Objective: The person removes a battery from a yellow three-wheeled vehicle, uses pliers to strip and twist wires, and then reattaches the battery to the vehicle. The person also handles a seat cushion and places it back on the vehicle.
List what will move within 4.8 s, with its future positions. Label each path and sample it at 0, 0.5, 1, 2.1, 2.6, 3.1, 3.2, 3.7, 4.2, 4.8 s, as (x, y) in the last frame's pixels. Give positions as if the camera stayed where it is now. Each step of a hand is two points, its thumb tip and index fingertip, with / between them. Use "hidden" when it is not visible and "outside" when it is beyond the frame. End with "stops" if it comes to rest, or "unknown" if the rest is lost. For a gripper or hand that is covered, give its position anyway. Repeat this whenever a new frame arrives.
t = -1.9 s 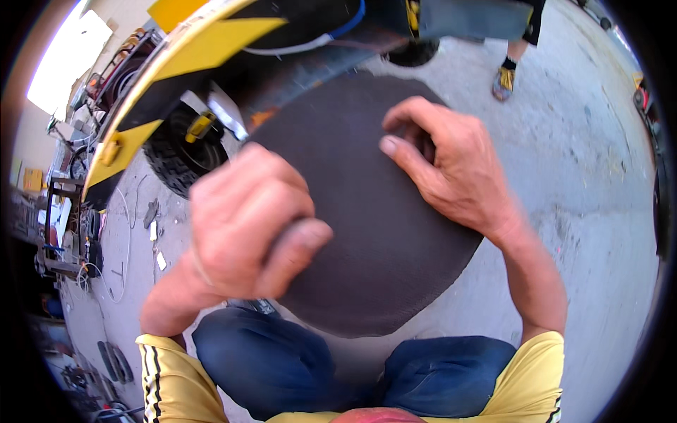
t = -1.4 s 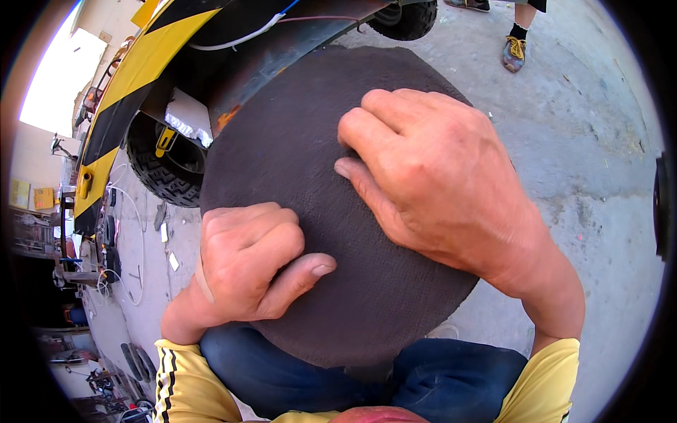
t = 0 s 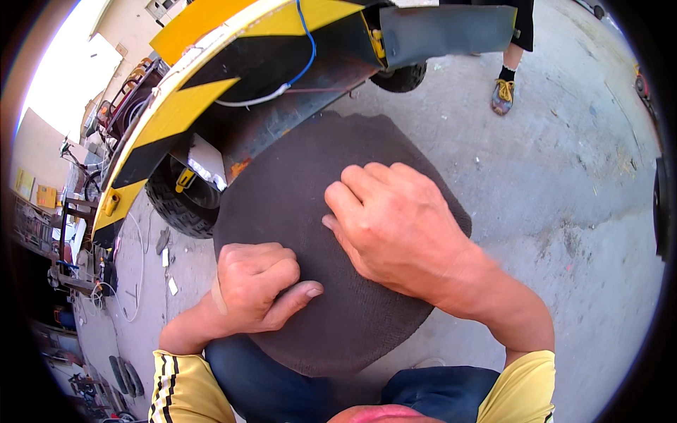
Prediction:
grey cable with blue and red wires: (284, 89) (284, 89) (296, 131) (289, 111) (313, 113) (326, 126) (331, 127) (314, 127) (335, 124) (330, 116)
left hand: (315, 289)/(279, 288) (310, 122)/(283, 73) (301, 126)/(306, 120) (298, 112)/(303, 102) (322, 117)/(324, 114) (338, 137)/(333, 134) (342, 138)/(336, 133) (328, 125)/(328, 119) (344, 133)/(335, 123) (321, 122)/(325, 127)
right hand: (359, 220)/(359, 217) (343, 213)/(356, 210) (372, 109)/(378, 95) (336, 140)/(339, 132) (365, 106)/(397, 80) (384, 97)/(381, 104) (394, 97)/(387, 105) (373, 94)/(385, 81) (368, 103)/(370, 101) (383, 87)/(370, 94)

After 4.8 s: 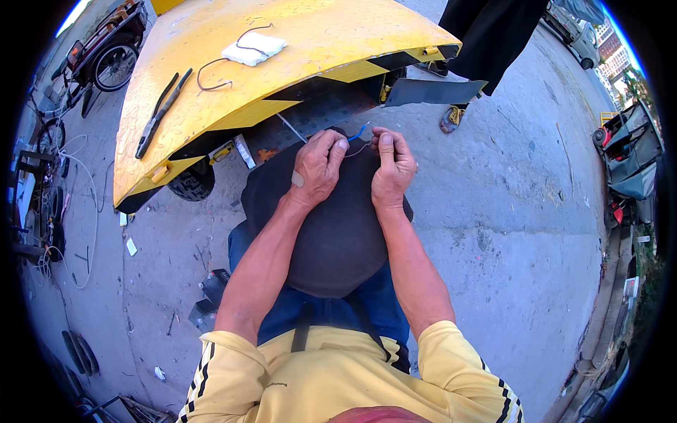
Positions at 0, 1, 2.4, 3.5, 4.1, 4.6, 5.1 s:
left hand: (341, 142)/(340, 143) (351, 150)/(349, 143) (363, 149)/(352, 149) (347, 149)/(345, 146) (342, 144)/(336, 143) (343, 147)/(338, 147) (341, 154)/(341, 146)
right hand: (385, 132)/(374, 131) (367, 137)/(362, 140) (373, 132)/(368, 140) (359, 135)/(354, 143) stops

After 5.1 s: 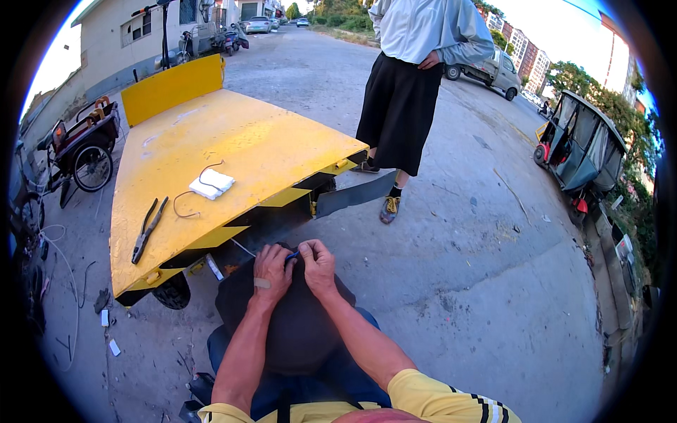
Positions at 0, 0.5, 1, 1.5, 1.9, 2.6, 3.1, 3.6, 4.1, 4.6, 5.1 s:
left hand: (292, 262)/(290, 255) (291, 261)/(289, 257) (284, 253)/(282, 250) (292, 256)/(282, 256) (279, 257)/(285, 261) (291, 255)/(289, 253) stops
right hand: (302, 244)/(300, 248) (289, 252)/(291, 254) (301, 244)/(303, 236) (302, 246)/(306, 243) (305, 245)/(309, 242) (301, 242)/(304, 245) (305, 243)/(301, 247) (304, 241)/(303, 247) (306, 242)/(303, 249) (307, 242)/(305, 245) (298, 245)/(300, 246)

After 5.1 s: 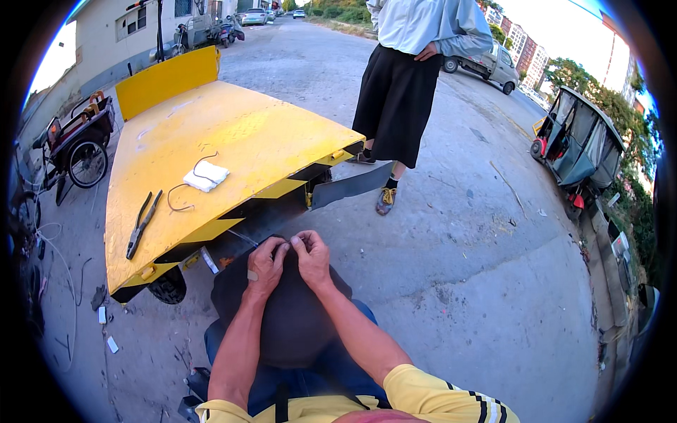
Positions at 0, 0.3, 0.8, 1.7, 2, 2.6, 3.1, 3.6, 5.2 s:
grey cable with blue and red wires: (288, 243) (289, 243) (289, 243) (288, 242) (289, 242) (280, 242) (267, 242) (261, 240) (274, 234)
left hand: (285, 246)/(283, 244) (287, 247)/(284, 246) (286, 247)/(282, 243) (284, 246)/(283, 242) (285, 247)/(283, 243) (278, 240)/(276, 238) (276, 237)/(276, 236) stops
right hand: (293, 237)/(295, 238) (296, 238)/(299, 238) (295, 238)/(297, 238) (295, 238)/(296, 238) (297, 237)/(296, 239) (309, 237)/(305, 234) (530, 368)/(558, 305) outside/(587, 377) (294, 227)/(292, 224)

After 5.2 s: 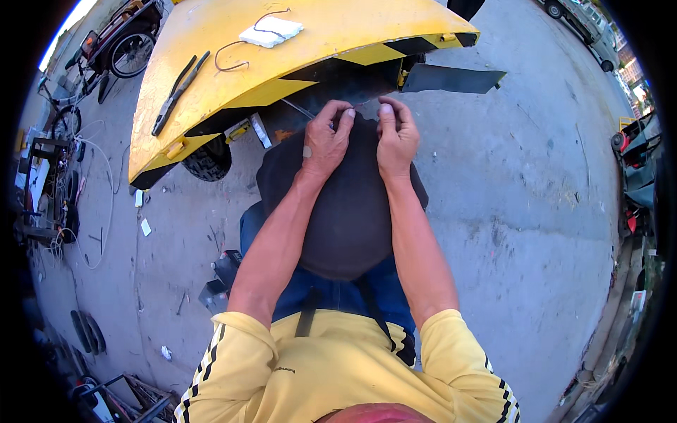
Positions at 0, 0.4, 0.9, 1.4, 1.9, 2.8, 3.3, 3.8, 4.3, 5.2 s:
grey cable with blue and red wires: (351, 110) (363, 115) (360, 113) (361, 118) (358, 113) (358, 116) (359, 116) (358, 114) (361, 117) (363, 118)
left hand: (352, 112)/(350, 110) (357, 120)/(361, 112) (354, 117)/(358, 112) (356, 119)/(360, 115) (354, 119)/(358, 115) (353, 120)/(357, 118) (354, 119)/(356, 119) (353, 117)/(356, 116) (358, 120)/(359, 117) (358, 121)/(358, 122)
right hand: (379, 107)/(376, 103) (376, 106)/(372, 111) (380, 106)/(369, 112) (378, 110)/(369, 121) (380, 106)/(367, 114) (371, 111)/(367, 110) (372, 110)/(370, 111) stops

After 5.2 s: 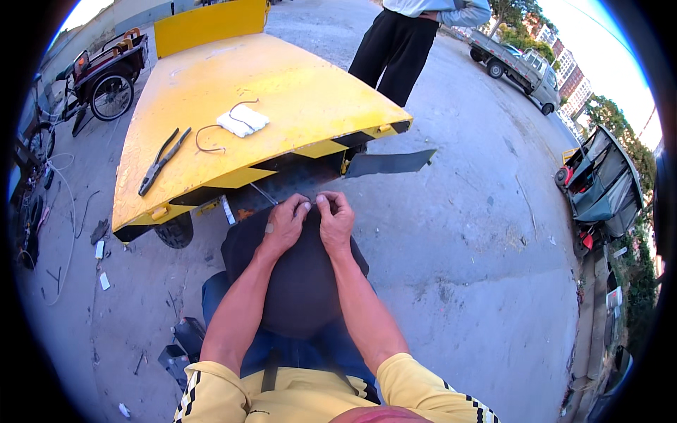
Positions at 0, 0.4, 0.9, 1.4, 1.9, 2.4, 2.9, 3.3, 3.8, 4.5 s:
grey cable with blue and red wires: (310, 202) (310, 202) (309, 202) (307, 202) (311, 201) (309, 203) (313, 202) (312, 203) (309, 200) (294, 194)
left hand: (306, 204)/(306, 205) (310, 206)/(308, 202) (308, 204)/(305, 205) (306, 204)/(302, 208) (307, 204)/(305, 201) (307, 204)/(305, 203) (311, 206)/(309, 202) (311, 207)/(310, 197) (306, 207)/(306, 196) (296, 198)/(295, 193)

